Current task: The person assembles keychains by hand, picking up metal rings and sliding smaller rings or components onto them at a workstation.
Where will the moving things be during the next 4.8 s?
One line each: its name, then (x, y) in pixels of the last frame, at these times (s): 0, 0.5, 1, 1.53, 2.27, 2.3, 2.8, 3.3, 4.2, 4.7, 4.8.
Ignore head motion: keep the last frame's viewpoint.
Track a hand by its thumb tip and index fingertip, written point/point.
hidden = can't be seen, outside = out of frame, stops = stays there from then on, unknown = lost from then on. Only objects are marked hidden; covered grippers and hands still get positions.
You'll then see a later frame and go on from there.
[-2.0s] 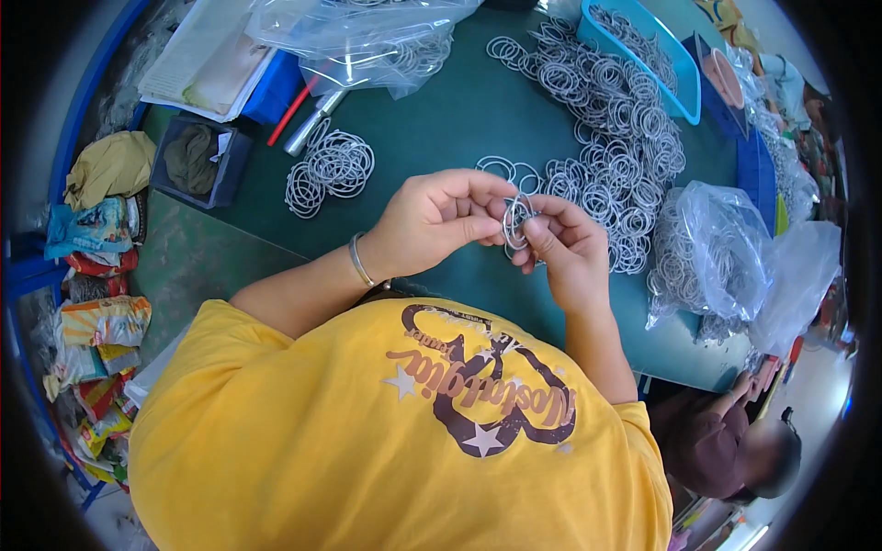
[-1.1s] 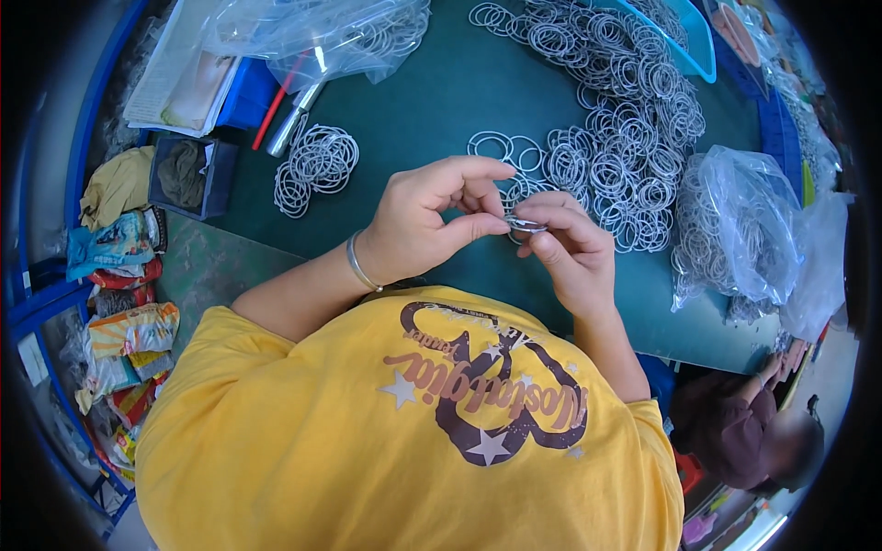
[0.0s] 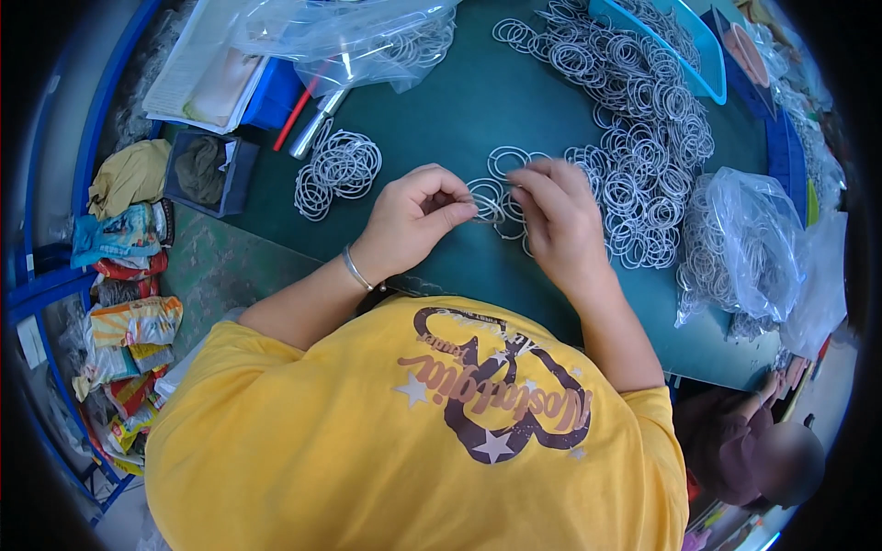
bunch of nested metal rings: (482, 201) (480, 209) (480, 207) (442, 187) (470, 194) (465, 191) (478, 228) (475, 211) (492, 233) (488, 223) (486, 222)
left hand: (470, 211)/(469, 204) (467, 201)/(480, 196) (470, 202)/(482, 186) (451, 179)/(459, 160) (466, 199)/(471, 187) (460, 193)/(465, 178) (480, 221)/(474, 214) (479, 204)/(481, 194) (508, 227)/(511, 223) (498, 220)/(505, 213) (496, 218)/(506, 204)
right hand: (526, 197)/(517, 186) (550, 177)/(537, 177) (532, 196)/(515, 207) (530, 186)/(526, 189) (565, 195)/(561, 182) (567, 196)/(568, 179) (557, 213)/(561, 203) (579, 219)/(579, 201) (551, 238)/(556, 231) (549, 228)/(550, 221) (551, 226)/(554, 219)

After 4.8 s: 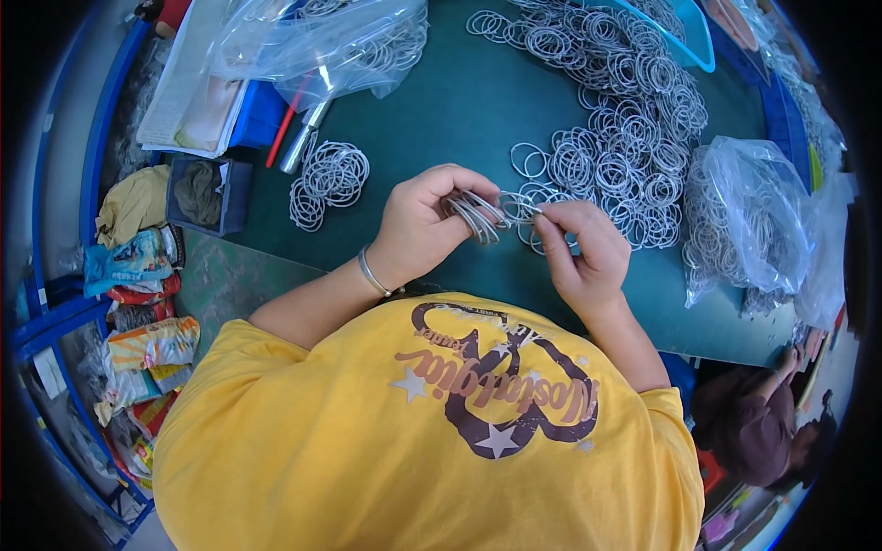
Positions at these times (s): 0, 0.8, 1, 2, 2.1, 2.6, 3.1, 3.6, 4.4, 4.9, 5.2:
bunch of nested metal rings: (475, 216) (469, 213) (474, 218) (491, 212) (491, 209) (486, 211) (488, 203) (528, 240) hidden hidden hidden
left hand: (485, 212)/(494, 196) (481, 204)/(479, 190) (486, 214)/(486, 200) (483, 206)/(502, 194) (481, 199)/(502, 188) (483, 198)/(499, 191) (502, 196)/(491, 180) (536, 223)/(574, 200) (522, 190)/(535, 123) (520, 210)/(531, 195) (514, 210)/(521, 197)
right hand: (541, 215)/(544, 207) (537, 219)/(555, 198) (540, 211)/(554, 202) (547, 195)/(544, 192) (546, 199)/(545, 191) (554, 210)/(549, 191) (556, 226)/(547, 217) (554, 223)/(510, 195) (766, 188)/(787, 182) (828, 261)/(840, 258) (585, 220)/(593, 212)

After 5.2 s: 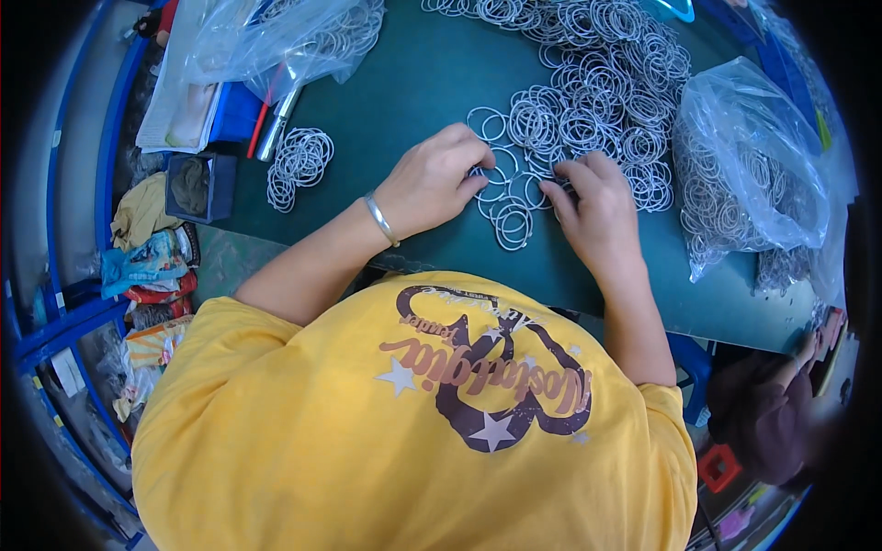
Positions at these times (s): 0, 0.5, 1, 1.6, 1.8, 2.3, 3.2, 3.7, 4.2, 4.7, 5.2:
silver metal ring: (565, 197) (522, 193) (511, 196) (502, 200) (510, 202) (516, 194) (507, 187) (502, 195) (519, 189) hidden hidden
left hand: (481, 179)/(485, 165) (498, 197)/(503, 174) (492, 195)/(494, 179) (491, 201)/(493, 191) (493, 207)/(493, 195) (488, 209)/(490, 199) (483, 194)/(488, 179) (495, 193)/(494, 185) (491, 196)/(488, 184) outside (476, 112)/(473, 104)
right hand: (558, 184)/(565, 175) (539, 199)/(539, 197) (524, 210)/(532, 199) (516, 210)/(519, 194) (526, 209)/(528, 193) (522, 211)/(535, 183) (523, 202)/(525, 188) (514, 202)/(514, 186) (535, 194)/(531, 186) (537, 203)/(532, 195) (540, 197)/(538, 186)

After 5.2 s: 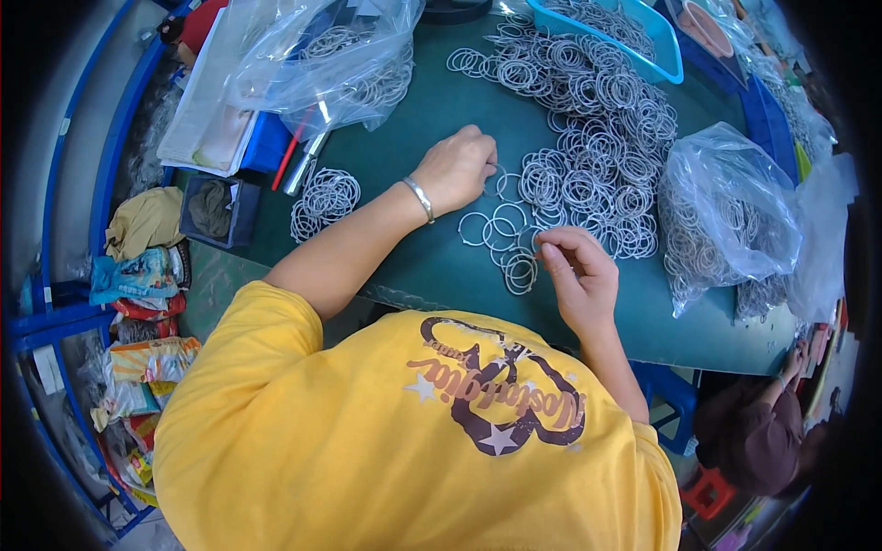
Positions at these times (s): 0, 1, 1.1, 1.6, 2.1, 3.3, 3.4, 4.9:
silver metal ring: (492, 180) (525, 224) (526, 227) (531, 229) (528, 230) hidden hidden hidden
left hand: (488, 168)/(486, 160) (506, 224)/(505, 216) (506, 226)/(505, 218) (507, 236)/(513, 220) (506, 233)/(507, 224) (331, 54)/(335, 42) (300, 50)/(301, 39) (497, 224)/(498, 216)
right hand: (545, 247)/(543, 238) (532, 240)/(530, 228) (534, 239)/(534, 227) (542, 244)/(543, 223) (537, 247)/(552, 224) (566, 210)/(570, 201) (560, 191)/(568, 183) (535, 234)/(542, 228)

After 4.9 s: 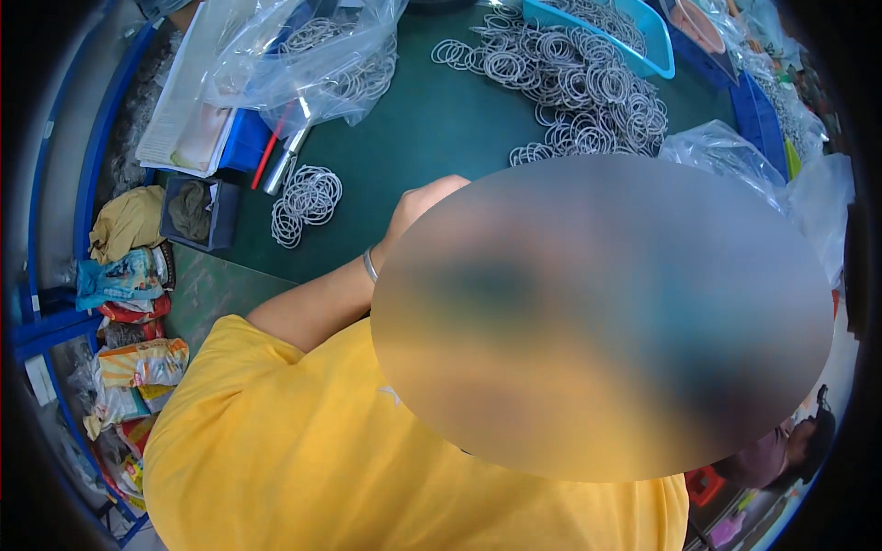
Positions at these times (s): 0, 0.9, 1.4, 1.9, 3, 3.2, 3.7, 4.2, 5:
silver metal ring: hidden (503, 224) (507, 222) (427, 97) hidden hidden hidden hidden hidden
silver metal ring: (456, 225) (456, 225) (456, 225) (456, 225) (453, 230) (451, 243) (465, 225) (499, 228) (500, 232)
left hand: (479, 219)/(480, 211) (482, 223)/(483, 217) (480, 216)/(487, 212) (385, 98)/(392, 86) (453, 228)/(457, 208) (459, 224)/(455, 213) (453, 222)/(452, 215) (476, 240)/(472, 227) (471, 214)/(487, 209)
right hand: (518, 229)/(526, 223) (516, 228)/(522, 218) (525, 223)/(526, 218) (529, 216)/(533, 220) (507, 205)/(510, 184) (478, 240)/(486, 219) (476, 237)/(484, 230) (514, 236)/(524, 224) (530, 220)/(516, 237)

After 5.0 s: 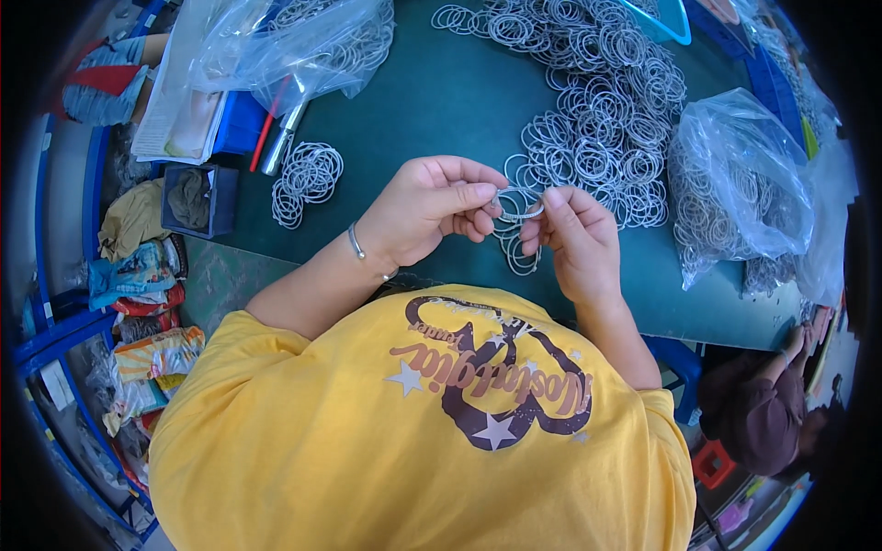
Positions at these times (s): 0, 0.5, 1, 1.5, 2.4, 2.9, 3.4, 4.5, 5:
silver metal ring: (518, 204) (462, 96) hidden hidden hidden hidden hidden hidden hidden
silver metal ring: hidden hidden hidden (503, 191) (499, 207) (509, 191) (517, 201) (519, 200) hidden
left hand: (487, 185)/(503, 179) (429, 102)/(437, 82) (445, 112)/(449, 101) (482, 184)/(485, 177) (489, 187)/(491, 180) (499, 191)/(501, 175) (502, 200)/(500, 189) (494, 192)/(504, 178) (268, 18)/(269, 6)
right hand: (550, 192)/(534, 210) (553, 196)/(542, 195) (513, 202)/(511, 184) (523, 197)/(535, 177) (507, 226)/(521, 211) (520, 210)/(524, 198) (531, 208)/(534, 194) (526, 225)/(539, 216) (562, 186)/(562, 178)

